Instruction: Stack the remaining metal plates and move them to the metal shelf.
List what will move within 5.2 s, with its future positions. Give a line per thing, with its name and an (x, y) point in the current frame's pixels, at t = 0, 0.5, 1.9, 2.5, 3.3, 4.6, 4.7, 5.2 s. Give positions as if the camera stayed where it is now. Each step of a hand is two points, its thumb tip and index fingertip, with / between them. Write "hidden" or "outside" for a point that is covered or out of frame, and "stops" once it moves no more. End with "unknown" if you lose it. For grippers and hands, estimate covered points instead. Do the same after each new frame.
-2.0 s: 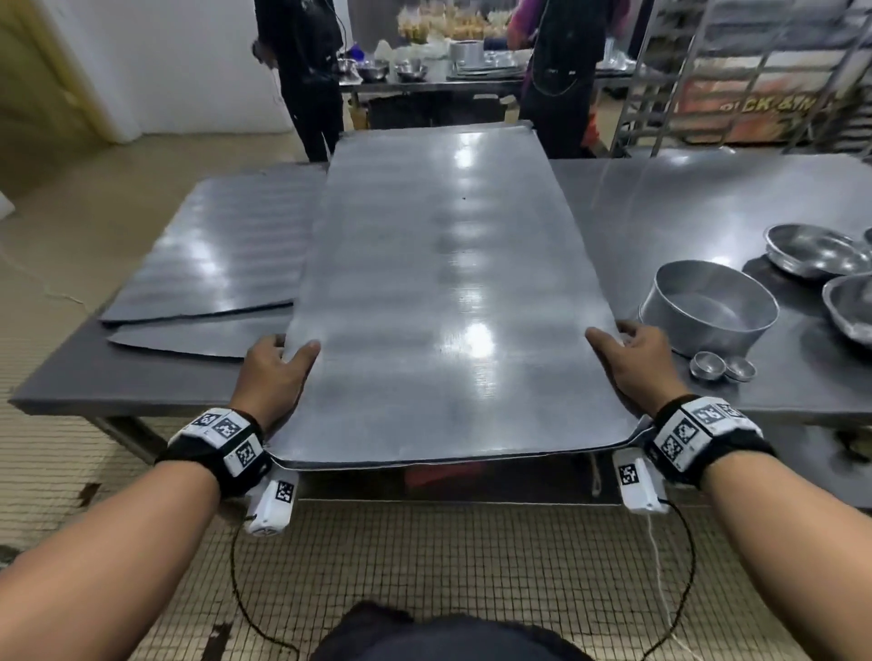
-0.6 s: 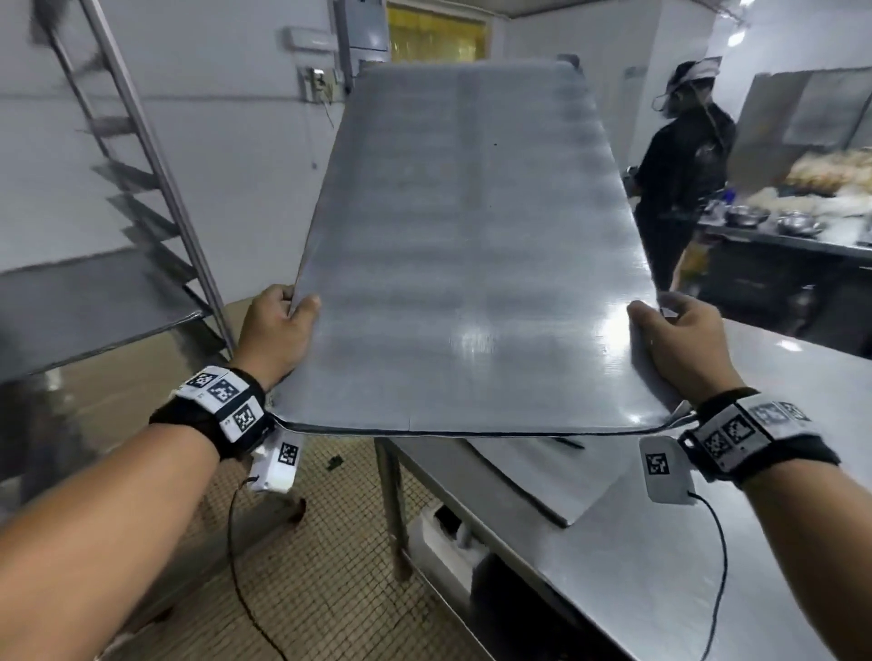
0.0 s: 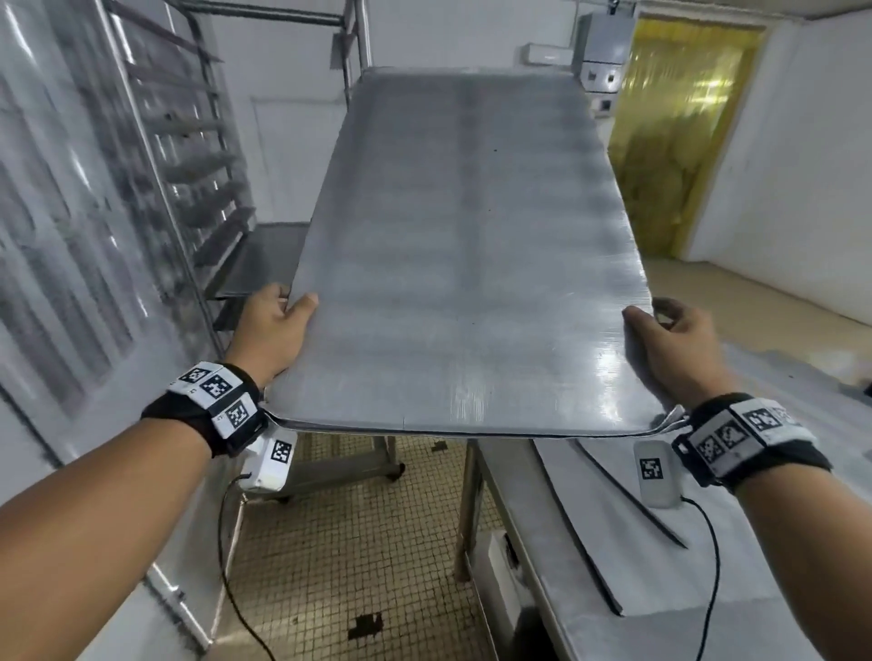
stack of flat metal plates: (470, 234) (369, 250) (273, 349) (272, 359) (264, 344) (285, 285) (286, 283) (280, 272)
left hand: (312, 292)/(305, 305) (178, 336)/(178, 340) (94, 431)/(86, 455) (107, 431)/(99, 451) (120, 406)/(112, 420) (184, 336)/(169, 346) (185, 334)/(170, 343) (186, 315)/(179, 324)
right hand: (621, 297)/(631, 306) (529, 296)/(533, 301) (416, 354)/(434, 354) (412, 371)/(427, 371) (379, 367)/(406, 379) (373, 316)/(386, 318) (374, 313)/(387, 315) (367, 298)/(379, 303)

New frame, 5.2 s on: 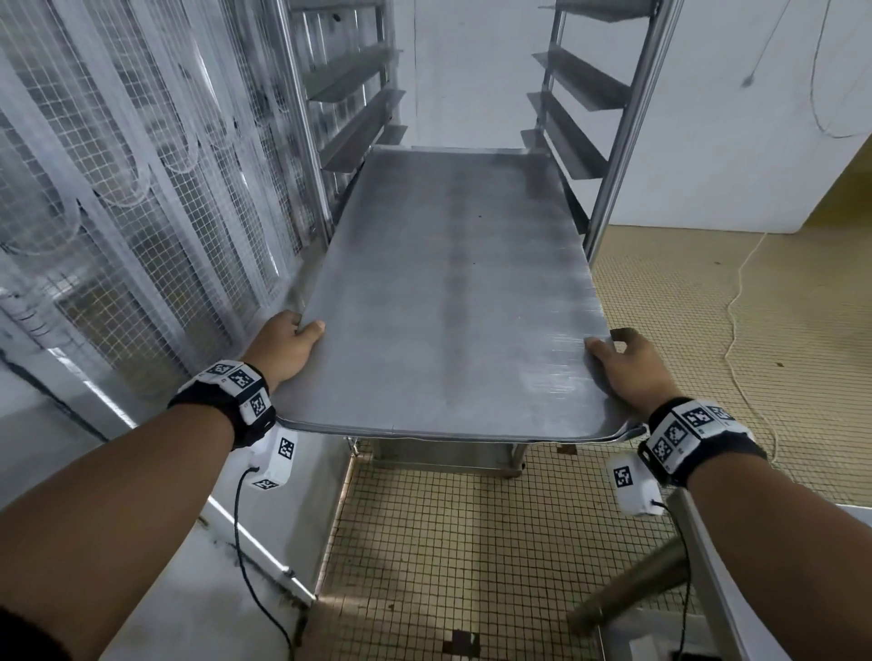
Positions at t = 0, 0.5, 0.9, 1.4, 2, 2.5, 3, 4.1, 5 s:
stack of flat metal plates: (458, 270) (461, 263) (461, 258) (460, 252) (462, 229) (464, 210) (461, 195) (463, 180) (461, 175)
left hand: (321, 321)/(311, 330) (314, 307)/(310, 319) (321, 313)/(296, 302) (377, 402)/(371, 336) (391, 344)/(378, 322) (402, 289)/(394, 271) (410, 255)/(401, 243) (420, 226)/(411, 217) (422, 247)/(408, 217)
right hand: (589, 336)/(601, 340) (468, 381)/(490, 342) (448, 429)/(463, 376) (443, 413)/(467, 377) (465, 345)/(473, 332) (467, 293)/(479, 280) (472, 257)/(478, 247) (477, 227)/(485, 218) (471, 241)/(485, 219)

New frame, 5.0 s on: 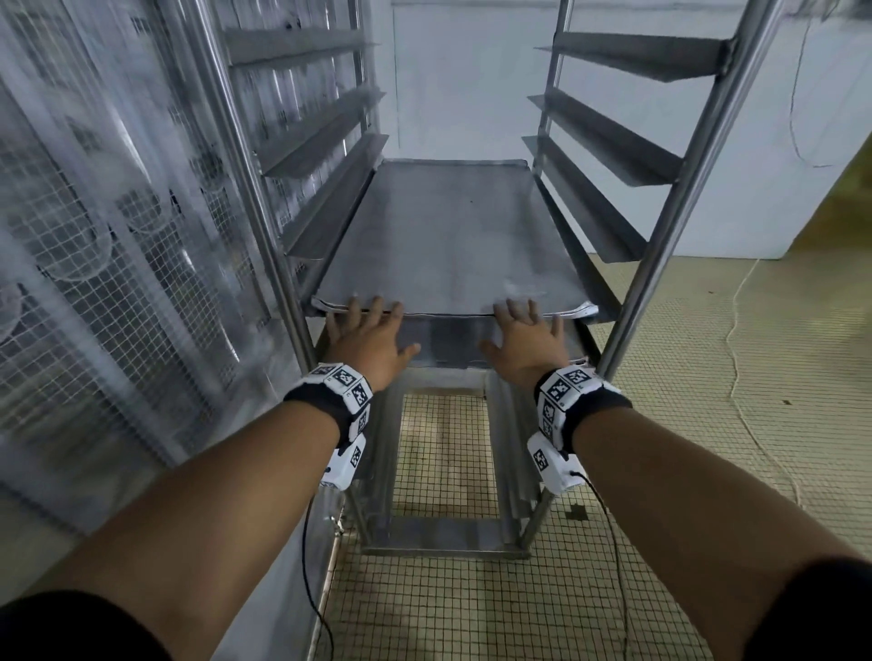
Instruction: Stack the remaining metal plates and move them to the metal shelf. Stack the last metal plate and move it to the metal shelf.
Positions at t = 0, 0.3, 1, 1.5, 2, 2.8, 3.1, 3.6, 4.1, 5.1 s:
left hand: (418, 345)/(398, 303) (431, 390)/(410, 371) outside outside outside outside outside outside outside outside
right hand: (480, 338)/(494, 306) (504, 398)/(517, 389) outside outside outside outside outside outside unknown

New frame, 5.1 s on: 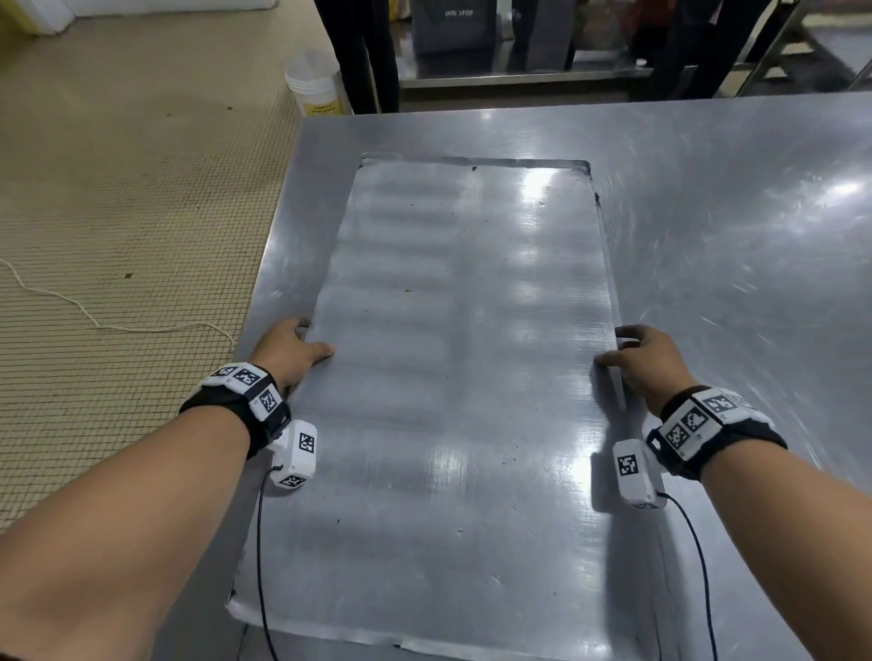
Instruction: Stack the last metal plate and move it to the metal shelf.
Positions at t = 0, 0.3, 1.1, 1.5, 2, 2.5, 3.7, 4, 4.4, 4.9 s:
ribbed metal plate with dented edge: (463, 361) (471, 363) (469, 371) (463, 398) (466, 426) (487, 455) (554, 532) (563, 528) (557, 532) (526, 476)
flat metal plate: (638, 545) (638, 545) (638, 545) (638, 545) (638, 545) (638, 545) (521, 458) (529, 455) (529, 453) (514, 424)
left hand: (337, 346)/(319, 326) (343, 345)/(328, 326) (322, 417)/(316, 413) (282, 516)/(280, 520) (277, 580)/(276, 578) outside/(312, 660) outside outside outside (359, 650)/(349, 623)
right hand: (596, 357)/(612, 334) (602, 365)/(616, 343) (618, 423)/(632, 402) (639, 540)/(651, 510) (660, 653)/(670, 609) outside/(724, 632) outside outside outside (712, 646)/(738, 628)

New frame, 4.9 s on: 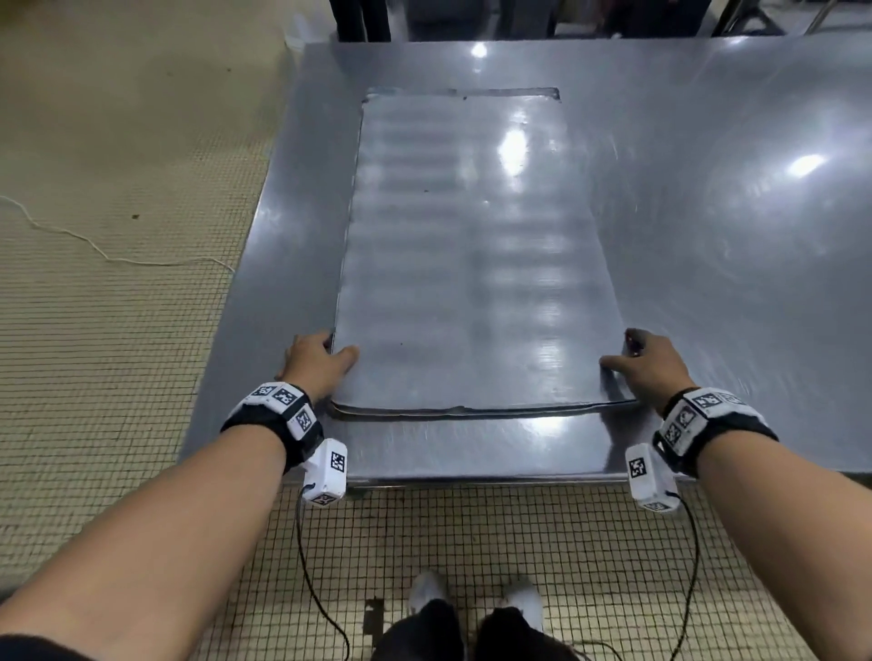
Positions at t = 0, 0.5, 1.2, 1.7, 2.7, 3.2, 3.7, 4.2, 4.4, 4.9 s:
ribbed metal plate with dented edge: (473, 238) (472, 235) (472, 232) (483, 249) (542, 379) (548, 406) (539, 392) (548, 409) stops
flat metal plate: (473, 245) (472, 241) (472, 239) (482, 256) (541, 383) (546, 410) (538, 397) (546, 414) stops
left hand: (357, 348)/(350, 349) (359, 285)/(358, 279) (357, 322)/(358, 305) (360, 390)/(361, 369) (387, 563)/(361, 515) (396, 607)/(365, 535) (399, 507)/(378, 500) (410, 534)/(385, 523) (414, 523)/(393, 519) (429, 526)/(394, 504)
right hand: (599, 362)/(619, 356) (595, 309)/(611, 285) (600, 335)/(616, 304) (621, 386)/(636, 356) (706, 552)/(709, 513) (727, 587)/(719, 531) (704, 496)/(709, 480) (727, 526)/(727, 508) (733, 520)/(731, 507) (723, 502)/(719, 491)

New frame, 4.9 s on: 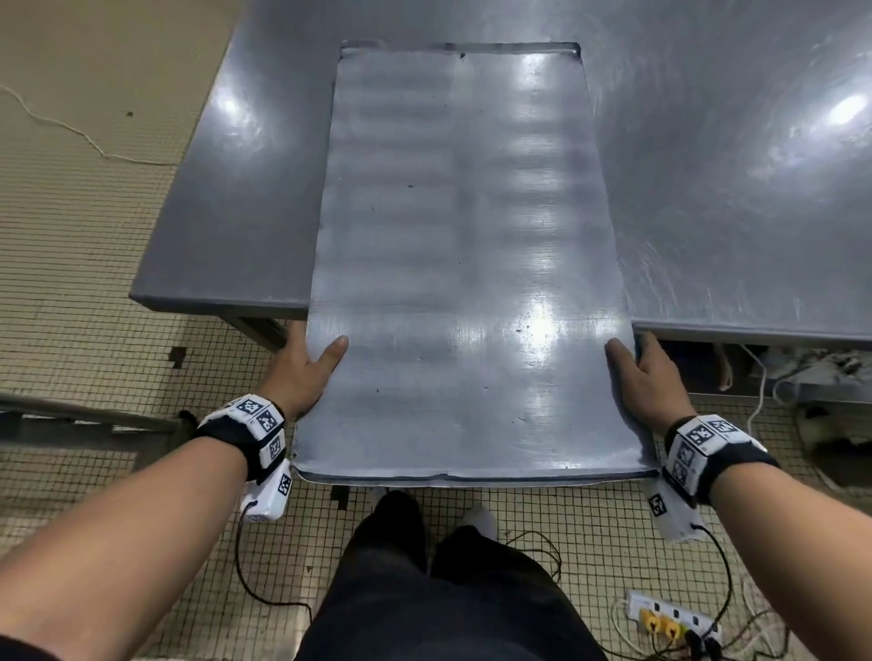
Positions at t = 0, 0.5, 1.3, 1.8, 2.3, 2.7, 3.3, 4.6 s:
ribbed metal plate with dented edge: (466, 245) (474, 251) (464, 156) outside outside outside hidden hidden
flat metal plate: (466, 252) (473, 259) (464, 167) outside outside outside hidden hidden
left hand: (345, 340)/(321, 327) (333, 320)/(315, 321) (282, 256)/(259, 261) (65, 1)/(69, 31) outside outside unknown
right hand: (613, 340)/(618, 340) (625, 332)/(649, 318) (669, 241)/(685, 227) outside outside outside outside outside

